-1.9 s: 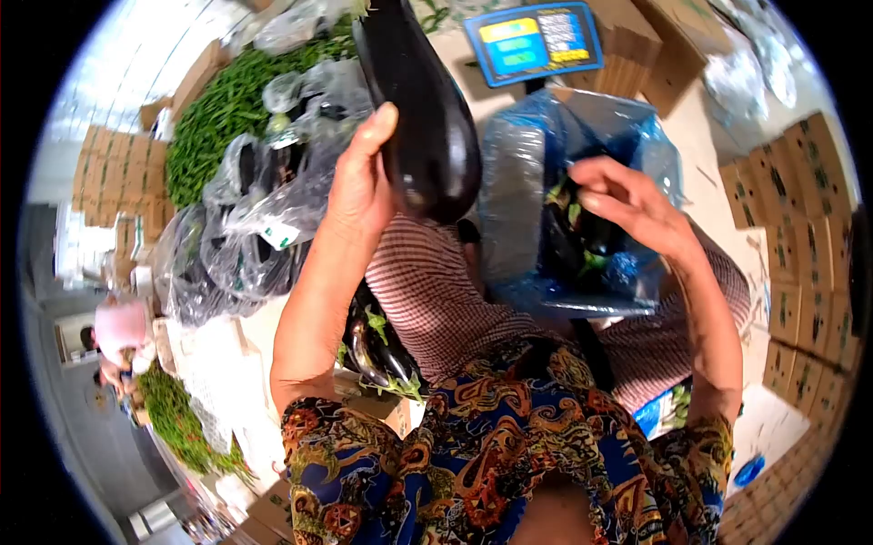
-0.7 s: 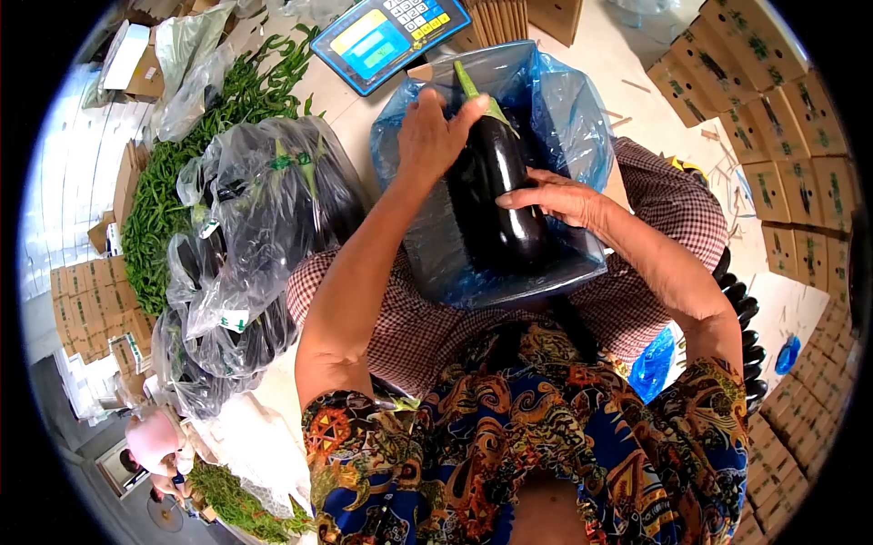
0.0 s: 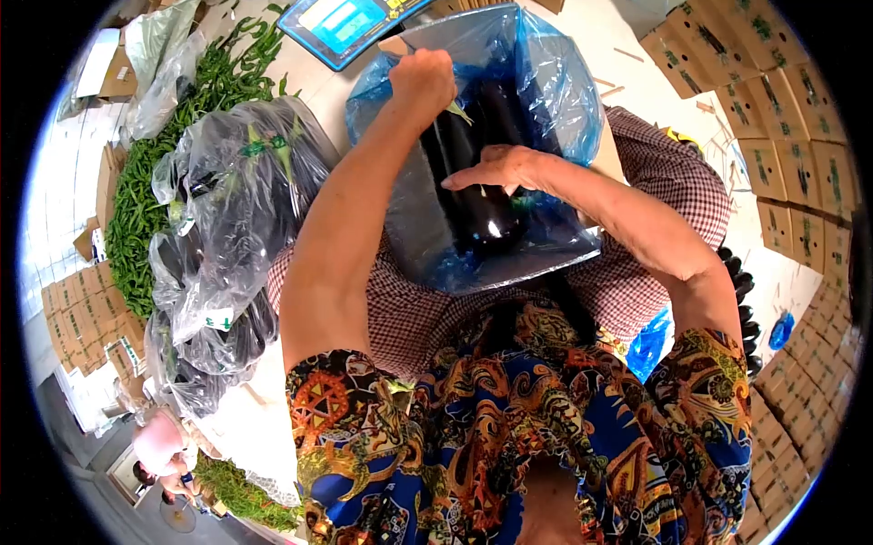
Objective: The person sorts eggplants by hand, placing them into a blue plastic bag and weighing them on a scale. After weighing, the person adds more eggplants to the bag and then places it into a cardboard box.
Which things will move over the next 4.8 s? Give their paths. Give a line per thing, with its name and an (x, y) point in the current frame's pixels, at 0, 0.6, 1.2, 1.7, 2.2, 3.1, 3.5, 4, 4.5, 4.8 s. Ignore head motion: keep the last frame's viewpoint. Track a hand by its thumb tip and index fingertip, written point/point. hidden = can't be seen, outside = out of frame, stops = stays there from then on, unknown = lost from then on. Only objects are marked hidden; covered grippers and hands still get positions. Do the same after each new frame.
dark eggplant with green stem: (471, 184) (477, 180) (465, 162) (461, 158) (466, 160) (472, 176) stops
scarred purple eggplant: hidden hidden hidden hidden hidden hidden hidden hidden (186, 226) (157, 260)
blue plastic liner bag: (477, 153) (477, 153) (477, 153) (480, 150) (500, 160) (487, 147) stops
left hand: (443, 86)/(436, 72) (455, 101)/(449, 100) (481, 229)/(486, 203) (484, 227)/(490, 204) (479, 220)/(486, 191) (227, 242)/(203, 237) (295, 193)/(271, 168) (193, 222)/(182, 222) (200, 242)/(192, 236) (146, 281)/(131, 268)
right hand: (445, 190)/(477, 174) (447, 177)/(486, 154) (525, 157)/(530, 138) (551, 223)/(530, 183) (644, 230)/(649, 231) (529, 185)/(510, 159) (485, 206)/(464, 182) (469, 204)/(461, 184) (514, 189)/(507, 164) (487, 180)/(476, 145)

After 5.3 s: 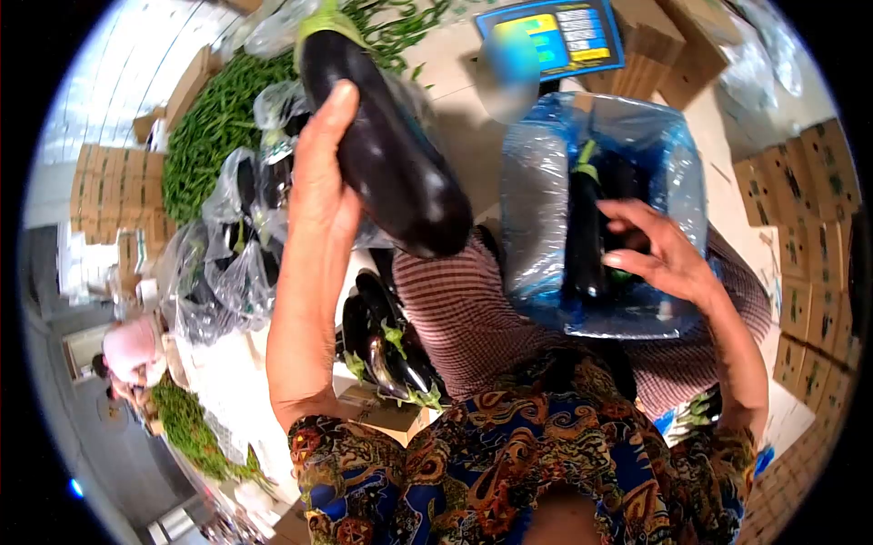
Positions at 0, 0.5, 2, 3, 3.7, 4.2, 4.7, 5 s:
scarred purple eggplant: (386, 147) (633, 199) (625, 125) (622, 147) (612, 153) (302, 239) (441, 272) (447, 262)
left hand: (345, 85)/(364, 85) (624, 136)/(614, 128) (617, 153)/(591, 139) (608, 177)/(579, 164) (596, 200)/(573, 181) (313, 294)/(303, 266) (450, 295)/(426, 282) (407, 274)/(378, 273)
right hand: (611, 263)/(607, 208) (662, 217)/(618, 178) (569, 200)/(594, 194) (580, 210)/(594, 191) (671, 232)/(676, 217) (589, 225)/(584, 207) (557, 239)/(552, 218) (561, 255)/(548, 228)

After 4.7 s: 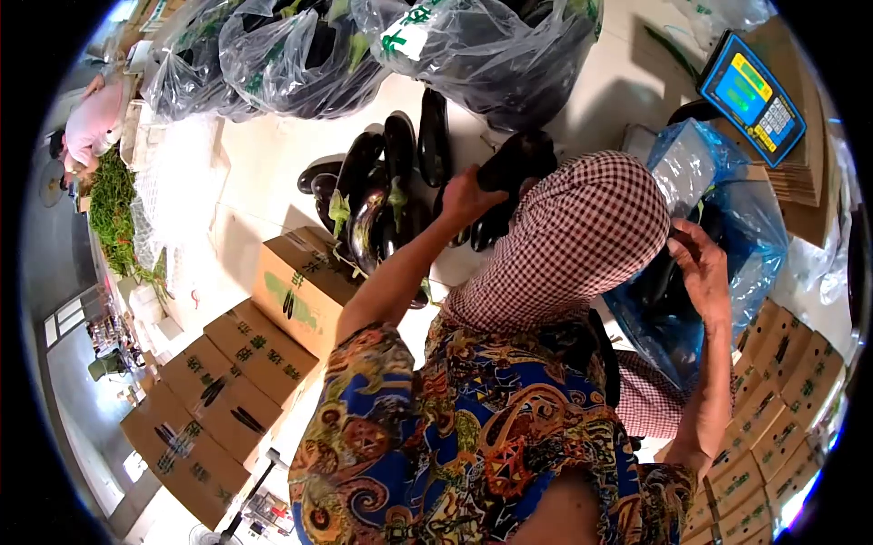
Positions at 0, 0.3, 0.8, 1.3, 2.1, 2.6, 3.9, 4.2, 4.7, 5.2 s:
long glossy eggplant with long stem: (434, 139) (434, 139) (430, 138) (350, 217) (819, 409) (753, 333) (742, 314) (729, 301) (718, 291) (712, 287)
left hand: (501, 198)/(479, 168) (462, 147)/(434, 127) (412, 144)/(421, 146) (318, 229)/(365, 171) (738, 303)/(739, 240) (732, 282)/(723, 234) (776, 241)/(779, 233) (769, 241)/(772, 226) (749, 232)/(755, 231) (734, 221)/(741, 213)
right hand: (674, 243)/(676, 221) (666, 256)/(670, 227) (663, 259)/(669, 231) (660, 267)/(661, 243) (717, 320)/(727, 286) (717, 270)/(712, 252) (748, 265)/(732, 249) (747, 261)/(726, 236) (737, 255)/(715, 231) (700, 254)/(700, 252)

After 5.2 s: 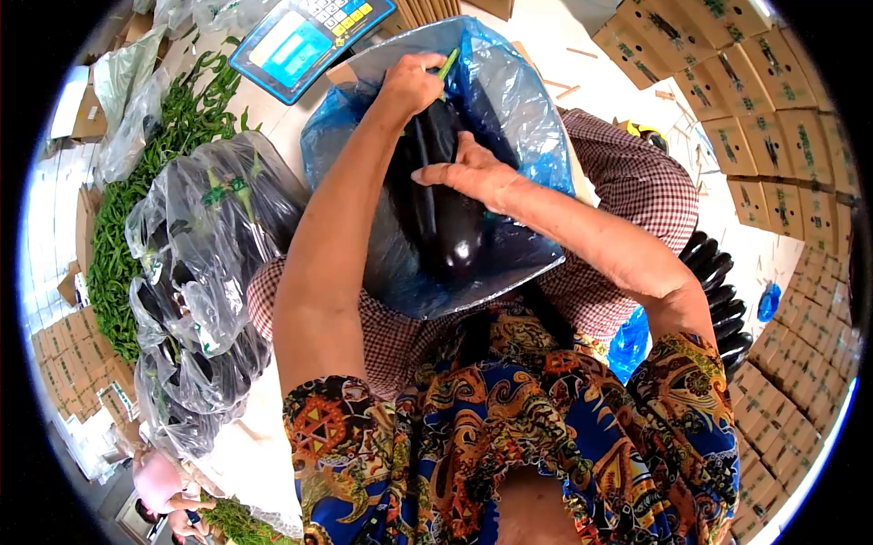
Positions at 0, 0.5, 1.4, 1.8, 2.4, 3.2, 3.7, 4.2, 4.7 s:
long glossy eggplant with long stem: (443, 188) (470, 182) (443, 158) (444, 158) (441, 156) (449, 166) (453, 166) stops
left hand: (440, 80)/(439, 64) (493, 87)/(492, 49) (495, 240)/(500, 230) (495, 241)/(504, 231) (502, 249)/(506, 233) (445, 114)/(397, 87) (466, 112)/(440, 67) (472, 114)/(450, 72) (475, 131)/(407, 87)
right hand: (417, 178)/(452, 149) (451, 127)/(464, 87) (522, 253)/(522, 251) (518, 266)/(527, 262) (531, 289)/(531, 254) (519, 242)/(511, 232) (507, 253)/(501, 248) (511, 253)/(505, 251) (471, 214)/(487, 172)

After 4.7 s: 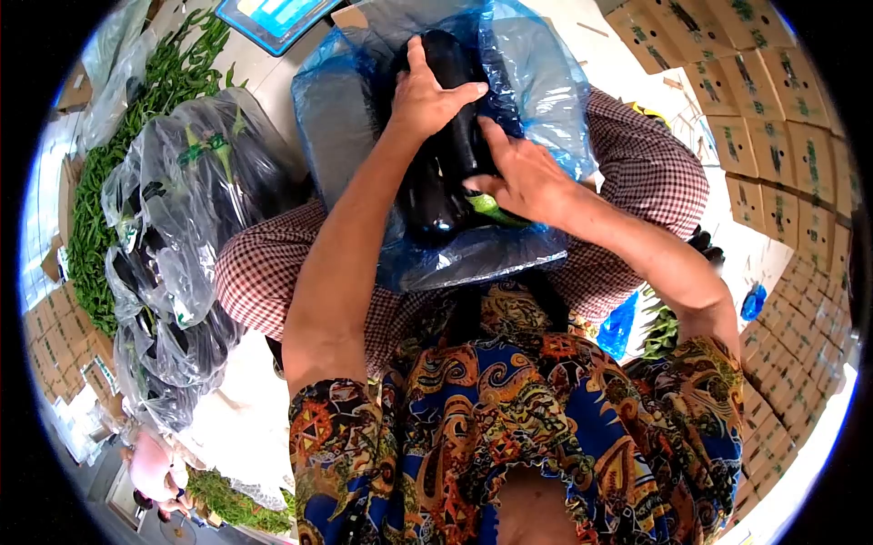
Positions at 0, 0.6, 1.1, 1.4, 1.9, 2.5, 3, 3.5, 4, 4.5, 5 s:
long glossy eggplant with long stem: (457, 120) (454, 122) (444, 54) (449, 54) (449, 56) (198, 294) (238, 377) (283, 329) (300, 311) stops
clear plastic bag of eggplants: (195, 188) (195, 188) (195, 188) (195, 188) (195, 188) (195, 188) (195, 188) (195, 188) (195, 188) (226, 184) (217, 203)
left hand: (482, 91)/(411, 40) (468, 83)/(402, 43) (403, 45)/outside (389, 18)/outside outside (78, 313)/(139, 198) (236, 391)/(225, 366) (292, 334)/(268, 327) (264, 317)/(242, 323) (209, 279)/(196, 259) (217, 312)/(216, 308)
right hand: (473, 179)/(493, 136) (454, 169)/(493, 140) (506, 133)/(487, 105) (517, 134)/(494, 112) (528, 88)/(448, 116) (366, 243)/(347, 221) (450, 213)/(442, 187) (459, 210)/(449, 188) (293, 206)/(274, 186) (214, 209)/(202, 219) (216, 220)/(206, 228)

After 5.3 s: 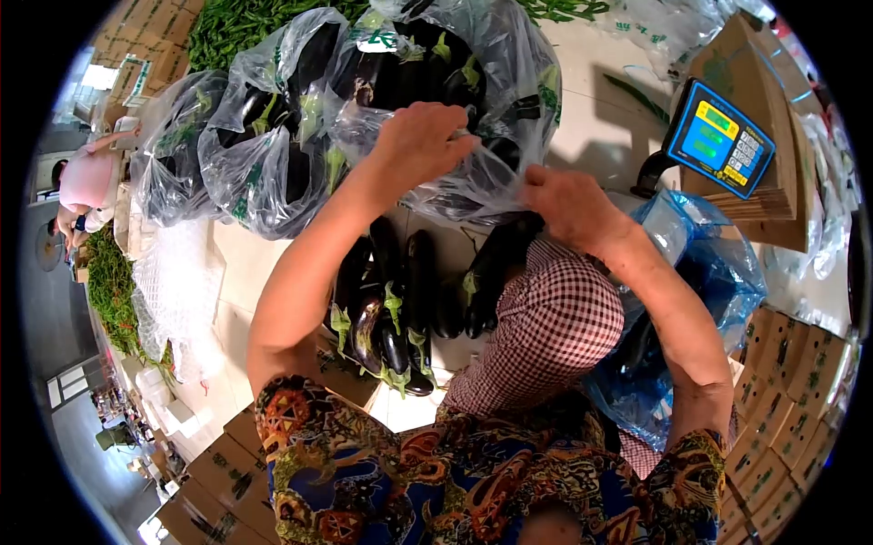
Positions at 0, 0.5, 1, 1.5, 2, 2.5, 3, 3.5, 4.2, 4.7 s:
thick curved dark eggplant: (461, 98) (465, 115) (445, 142) (327, 74) (554, 86) (752, 265) (765, 330) (738, 343) (634, 322) (397, 313)
clear plastic bag of eggplants: (447, 116) (456, 107) (472, 101) (466, 99) (660, 142) stops
left hand: (463, 129)/(458, 120) (495, 167)/(491, 139) (445, 138)/(417, 110) (303, 96)/(348, 54) (501, 43)/(596, 37) (782, 219)/(770, 205) (789, 296)/(784, 289) (768, 322)/(754, 295) (710, 236)/(693, 166) (393, 292)/(382, 278)
right hand: (541, 209)/(519, 197) (506, 244)/(486, 222) (498, 210)/(494, 206) (513, 238)/(500, 215) (580, 249)/(573, 153) (740, 329)/(717, 275) (768, 336)/(742, 319) (758, 340)/(724, 316) (698, 337)/(670, 321) (657, 310)/(643, 301)

